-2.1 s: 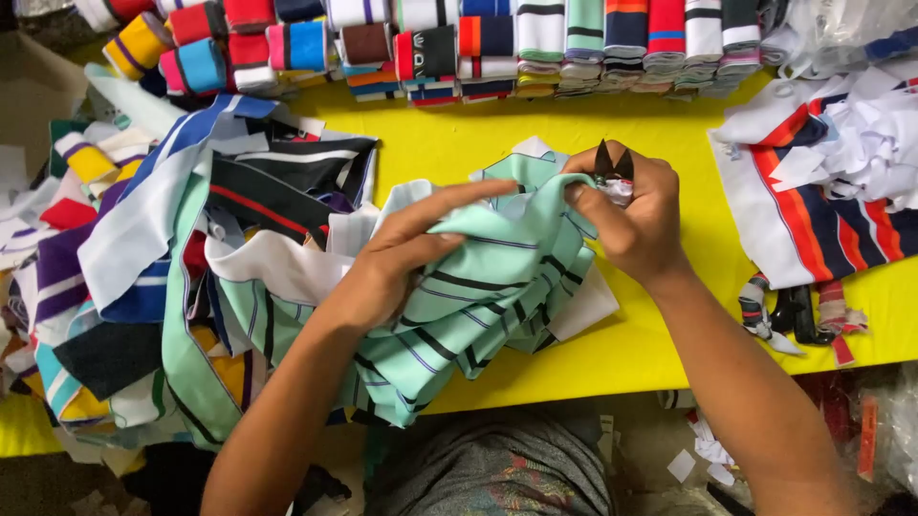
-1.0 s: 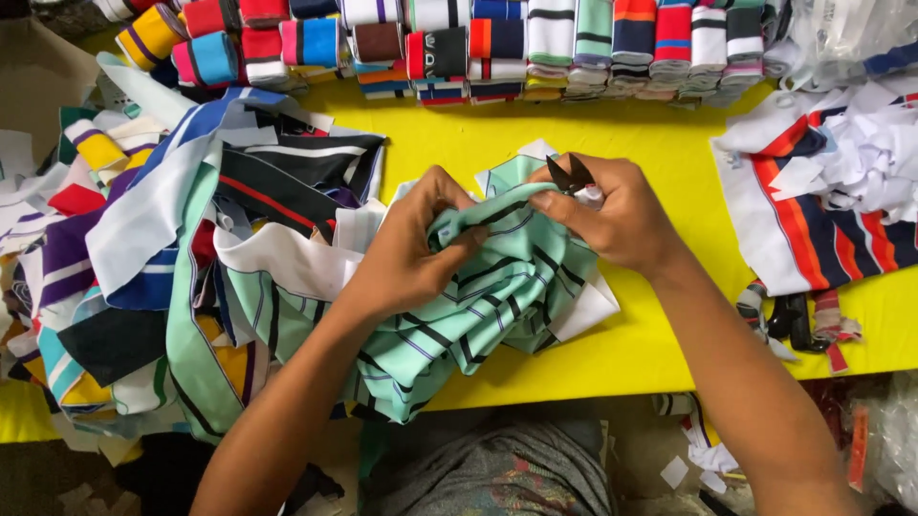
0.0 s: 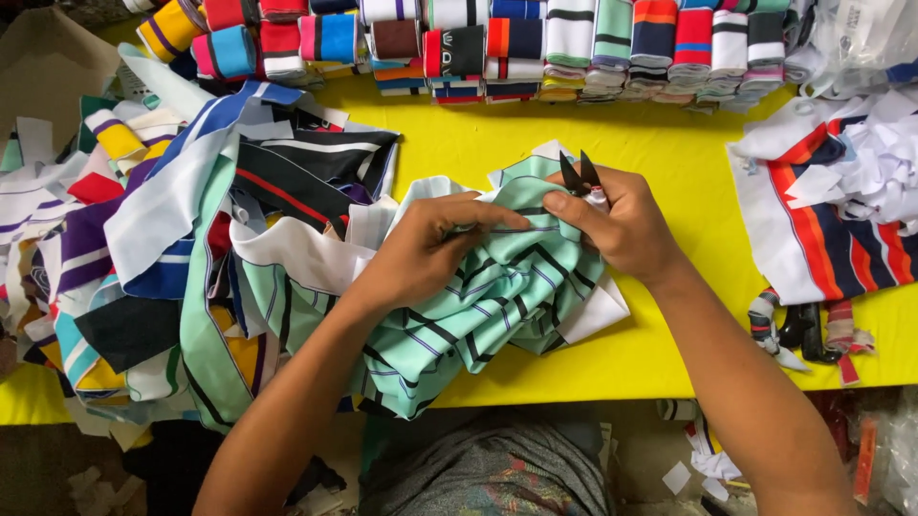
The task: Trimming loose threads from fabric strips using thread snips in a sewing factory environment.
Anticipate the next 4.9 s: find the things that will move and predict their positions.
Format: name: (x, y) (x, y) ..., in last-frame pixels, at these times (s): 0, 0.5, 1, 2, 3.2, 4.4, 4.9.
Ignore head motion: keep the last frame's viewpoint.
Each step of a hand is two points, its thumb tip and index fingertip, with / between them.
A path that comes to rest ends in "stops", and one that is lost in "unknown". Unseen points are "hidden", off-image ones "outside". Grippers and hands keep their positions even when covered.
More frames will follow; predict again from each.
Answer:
black thread snips: (585, 183) (597, 171) (602, 169) (572, 217) (567, 226) (565, 225) (555, 230)
left hand: (486, 230)/(529, 221) (506, 244)/(531, 235) (512, 243)/(528, 232) (504, 233)/(517, 188) (494, 225)/(512, 197) (497, 231)/(515, 206) (503, 238)/(524, 211)
right hand: (553, 198)/(547, 195) (561, 179)/(552, 175) (562, 178)/(557, 174) (566, 221)/(540, 211) (556, 229)/(527, 224) (557, 228)/(523, 218) (546, 235)/(527, 226)

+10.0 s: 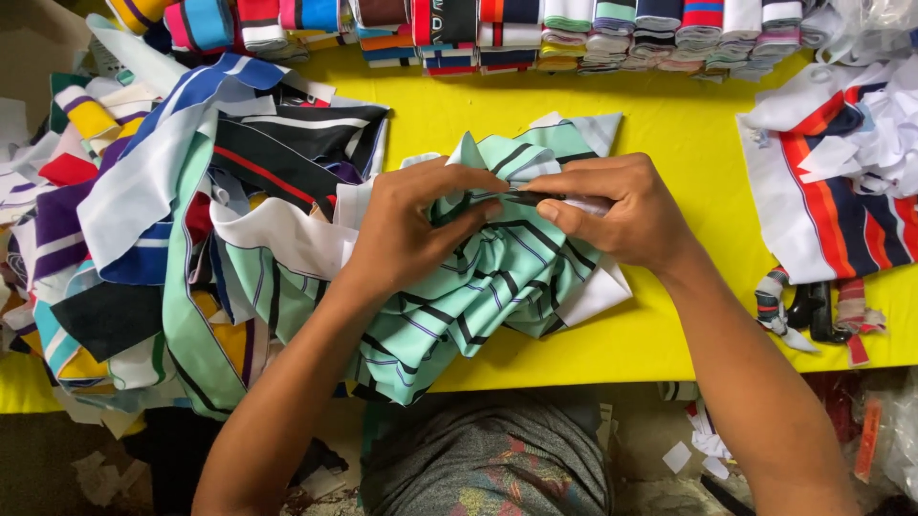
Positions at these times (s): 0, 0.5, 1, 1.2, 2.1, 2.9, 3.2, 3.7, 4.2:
black thread snips: (552, 198) (555, 197) (551, 204) (548, 206) (546, 206) (545, 207) stops
left hand: (491, 206)/(510, 179) (497, 213)/(513, 187) (503, 221)/(521, 194) (504, 223)/(525, 195) (507, 224)/(526, 194) (507, 225)/(529, 193) stops
right hand: (541, 201)/(522, 191) (546, 202)/(527, 190) (539, 210)/(520, 192) (537, 211)/(518, 196) (534, 212)/(519, 198) (534, 213)/(516, 198) (532, 214)/(516, 201) stops

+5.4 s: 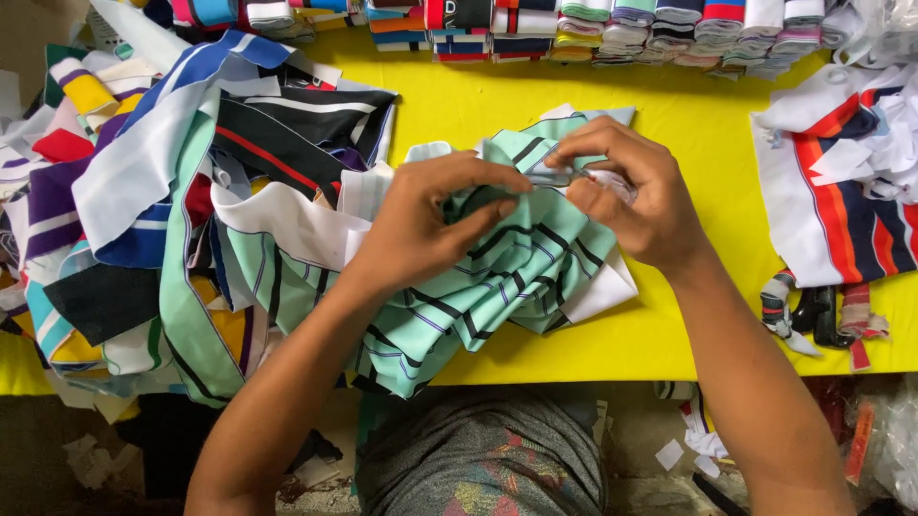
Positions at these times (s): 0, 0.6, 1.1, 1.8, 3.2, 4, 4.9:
black thread snips: (591, 178) (627, 158) (598, 162) (591, 163) (572, 207) (579, 196) (564, 196)
left hand: (510, 207)/(531, 189) (470, 172)/(470, 158) (465, 180)/(515, 165) (505, 197)/(548, 188) (524, 217)/(538, 195) (520, 203)/(532, 169) (517, 205)/(532, 175)
right hand: (571, 186)/(554, 155) (588, 176)/(588, 167) (569, 174)/(569, 168) (563, 174)/(560, 168) (567, 217)/(548, 205) (567, 199)/(547, 187) (554, 197)/(535, 186)

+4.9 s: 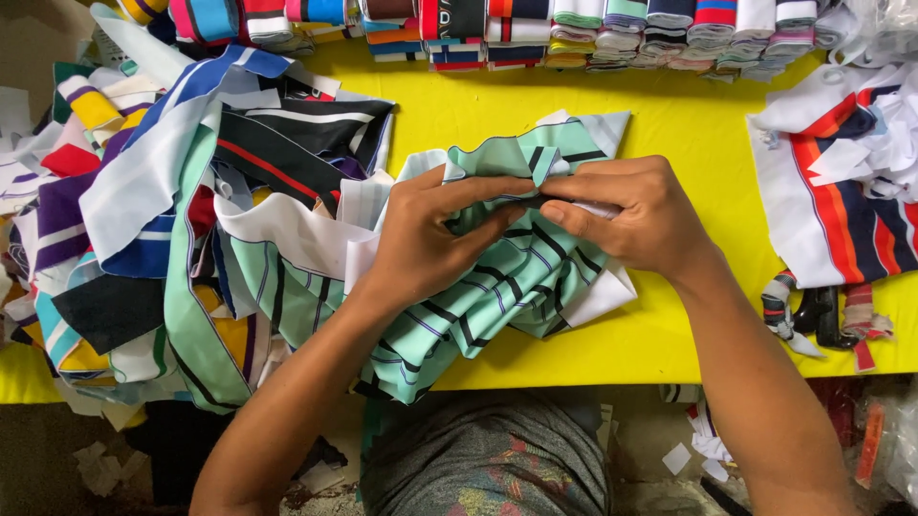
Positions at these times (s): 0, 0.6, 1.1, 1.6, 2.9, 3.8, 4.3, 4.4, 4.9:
right hand: (550, 202)/(531, 191) (546, 202)/(529, 192) (540, 206)/(525, 193) (535, 207)/(521, 194) (534, 213)/(520, 194) stops

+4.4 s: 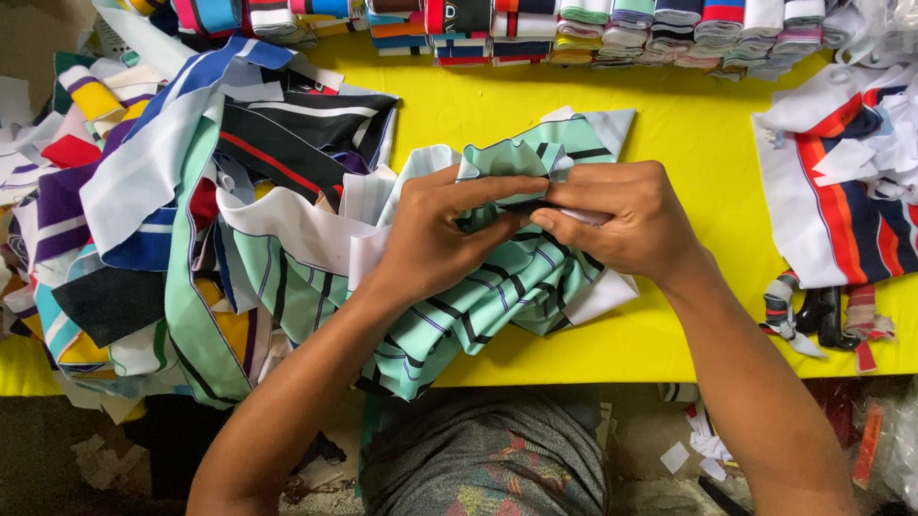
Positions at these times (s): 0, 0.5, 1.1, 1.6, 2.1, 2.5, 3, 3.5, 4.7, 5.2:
black thread snips: (551, 208) (550, 207) (549, 207) (548, 208) (569, 195) (567, 195) (569, 198) (568, 195) stops
left hand: (521, 212)/(541, 175) (518, 211)/(537, 174) (519, 214)/(539, 174) (522, 213)/(541, 172) (471, 213)/(525, 152) (509, 184)/(515, 168) (500, 189)/(520, 173) (512, 194)/(527, 163) (517, 202)/(535, 171) (519, 203)/(535, 173)
right hand: (536, 212)/(527, 198) (539, 213)/(529, 202) (539, 211)/(529, 205) (538, 213)/(529, 207) (552, 202)/(541, 188) (550, 202)/(538, 183) (553, 202)/(538, 186) (553, 200)/(536, 182) (550, 194)/(533, 180) (545, 195)/(531, 181)

